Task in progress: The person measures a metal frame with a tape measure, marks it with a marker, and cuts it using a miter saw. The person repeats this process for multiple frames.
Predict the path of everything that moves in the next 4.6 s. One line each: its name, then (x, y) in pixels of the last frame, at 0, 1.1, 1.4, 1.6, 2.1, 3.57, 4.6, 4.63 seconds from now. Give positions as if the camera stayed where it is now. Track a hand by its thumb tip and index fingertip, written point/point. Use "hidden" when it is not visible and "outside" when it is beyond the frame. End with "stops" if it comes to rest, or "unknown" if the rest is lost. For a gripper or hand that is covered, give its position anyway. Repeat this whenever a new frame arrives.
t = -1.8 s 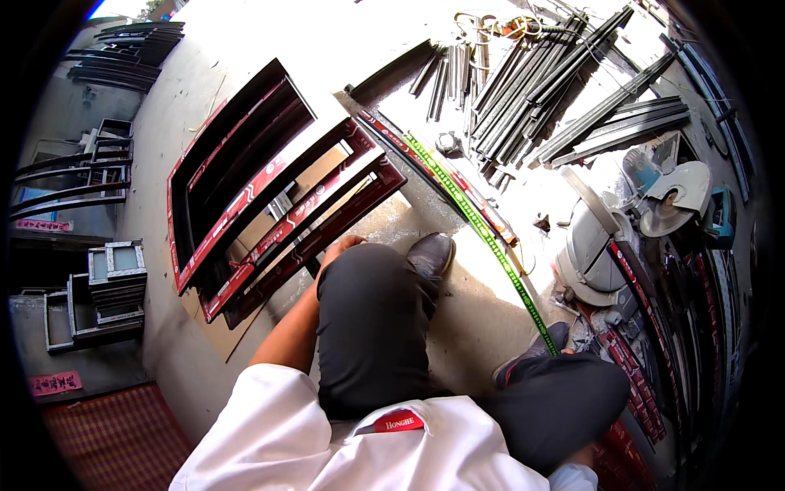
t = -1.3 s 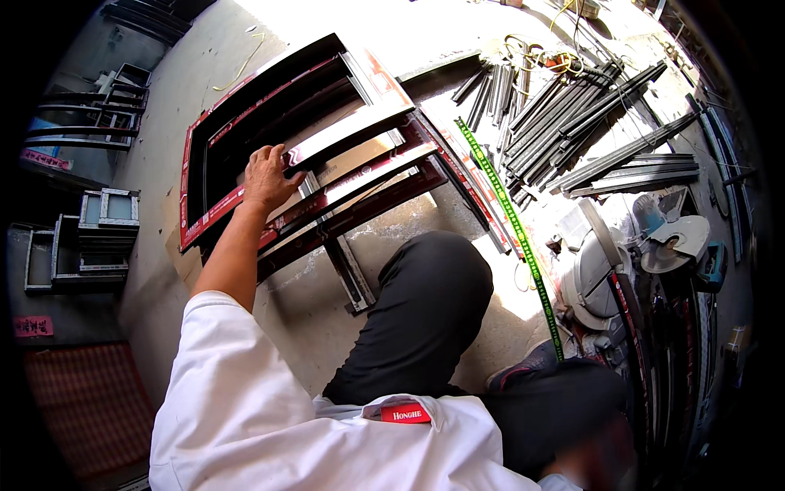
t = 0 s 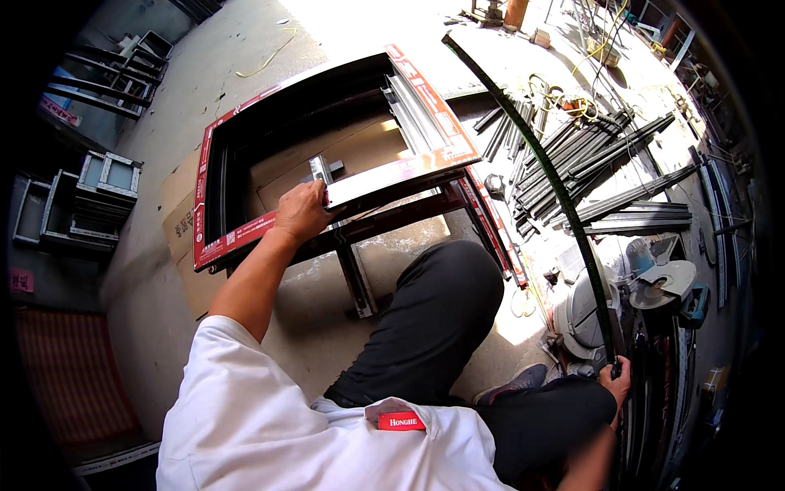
tape measure with black case and green blade: (616, 368) (541, 161) (503, 137) (491, 131) stops
rectangular metal frame with red film: (341, 190) (315, 203) (315, 203) (324, 202) (365, 188) (371, 192) stops
left hand: (341, 205)/(321, 198) (325, 187)/(319, 168) (328, 185)/(318, 172) (324, 187)/(318, 184) (314, 186)/(310, 186) (305, 185)/(304, 189) stops
right hand: (610, 366)/(617, 357) (559, 174)/(562, 161) (520, 146)/(519, 131) (507, 139)/(505, 126) (489, 137)/(491, 123) (482, 133)/(485, 123) stops

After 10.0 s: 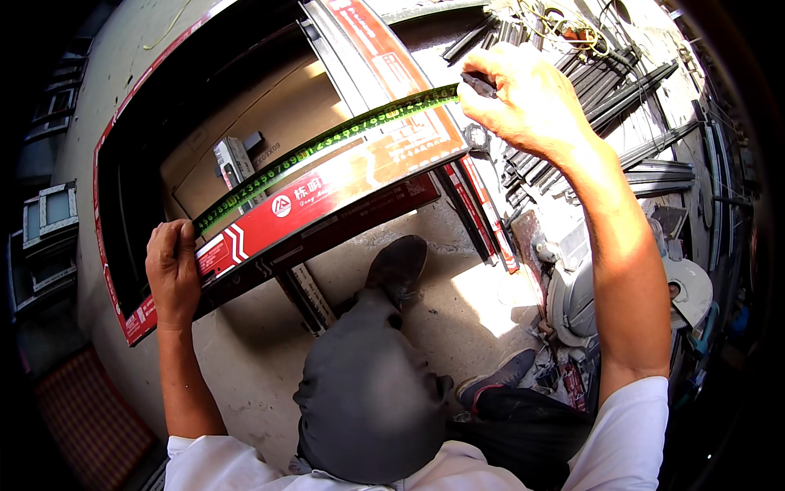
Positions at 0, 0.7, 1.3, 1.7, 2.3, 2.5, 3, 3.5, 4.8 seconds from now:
tape measure with black case and green blade: (480, 85) (480, 85) (481, 85) (481, 85) (482, 86) (480, 85) (482, 86) (502, 103) (615, 412)
rectangular metal frame with red film: (287, 204) (285, 204) (285, 205) (284, 205) (284, 205) (284, 205) (285, 205) (277, 195) (312, 75)
right hand: (470, 90)/(473, 69) (470, 89)/(474, 70) (468, 92)/(476, 69) (466, 94)/(477, 70) (466, 93)/(476, 70) (466, 93)/(475, 69) (470, 94)/(476, 70) (484, 106)/(488, 82) (599, 393)/(604, 385)

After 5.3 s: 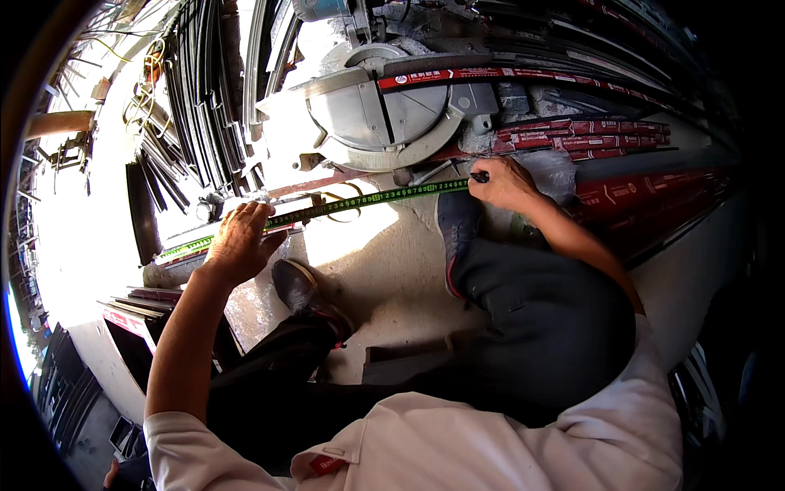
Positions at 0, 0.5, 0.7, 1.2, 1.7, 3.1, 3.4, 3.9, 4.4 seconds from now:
tape measure with black case and green blade: (481, 177) (463, 207) (461, 207) (475, 204) stops
long black metal profile with red film: (515, 74) (515, 74) (515, 74) (500, 61) (504, 68) (441, 66) stops
left hand: (280, 236)/(270, 213) (313, 232)/(305, 219) (323, 233)/(315, 223) (343, 201)/(339, 198) (358, 173)/(355, 179) (392, 110)/(379, 109) stops
right hand: (471, 183)/(477, 176) (457, 213)/(467, 197) (454, 213)/(466, 194) (512, 79)/(512, 91) (519, 73)/(518, 79) (532, 90)/(530, 92) (529, 85)/(526, 98) stops

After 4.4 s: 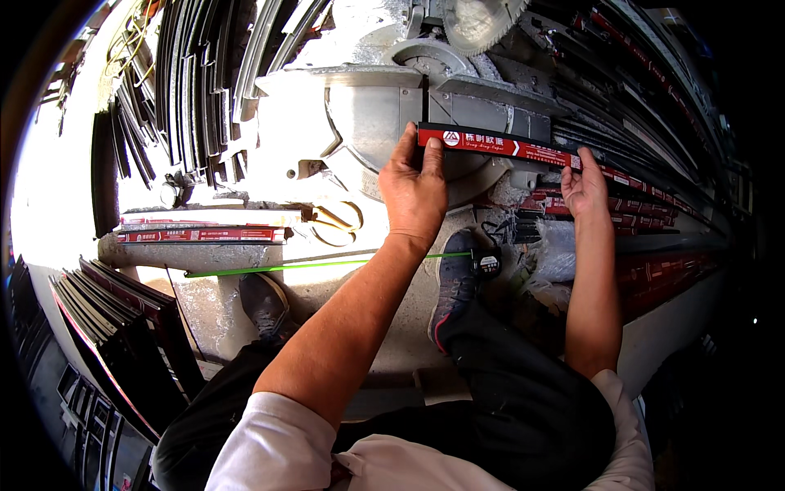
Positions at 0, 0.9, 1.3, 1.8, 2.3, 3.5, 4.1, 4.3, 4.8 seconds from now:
tape measure with black case and green blade: (487, 263) (487, 263) (487, 263) (479, 265) (478, 265) (530, 213) (515, 152) (517, 148) (527, 150)
long black metal profile with red film: (567, 158) (552, 152) (493, 136) (446, 131) (437, 132) (420, 138) (398, 132) (403, 128) (411, 128)
left hand: (438, 140)/(414, 126) (393, 122)/(388, 119) (242, 135)/(246, 132) (176, 156)/(179, 153) (154, 164)/(156, 162) (142, 173)/(136, 171) (278, 169)/(252, 121) (273, 164)/(263, 126) (260, 157)/(257, 130)
right hand: (578, 143)/(574, 151) (568, 146)/(560, 150) (525, 178)/(523, 182) (464, 276)/(473, 244) (474, 272)/(472, 244) (525, 216)/(519, 185) (518, 155)/(510, 129) (520, 154)/(513, 130) (526, 155)/(518, 134)

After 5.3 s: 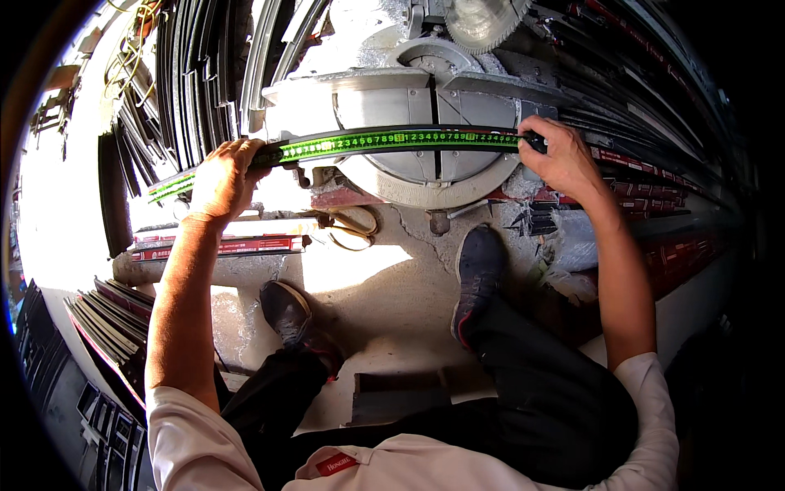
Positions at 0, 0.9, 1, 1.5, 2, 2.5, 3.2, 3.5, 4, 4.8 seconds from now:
tape measure with black case and green blade: (535, 141) (522, 142) (521, 143) (519, 142) (516, 140) (519, 141) (516, 140) (518, 139) (523, 142) (535, 149)
right hand: (525, 144)/(526, 131) (515, 145)/(521, 135) (514, 145)/(520, 135) (512, 147)/(518, 136) (511, 146)/(519, 137) (510, 146)/(519, 137) (510, 145)/(519, 137) (510, 146)/(519, 136) (514, 147)/(533, 124) (467, 207)/(468, 207)

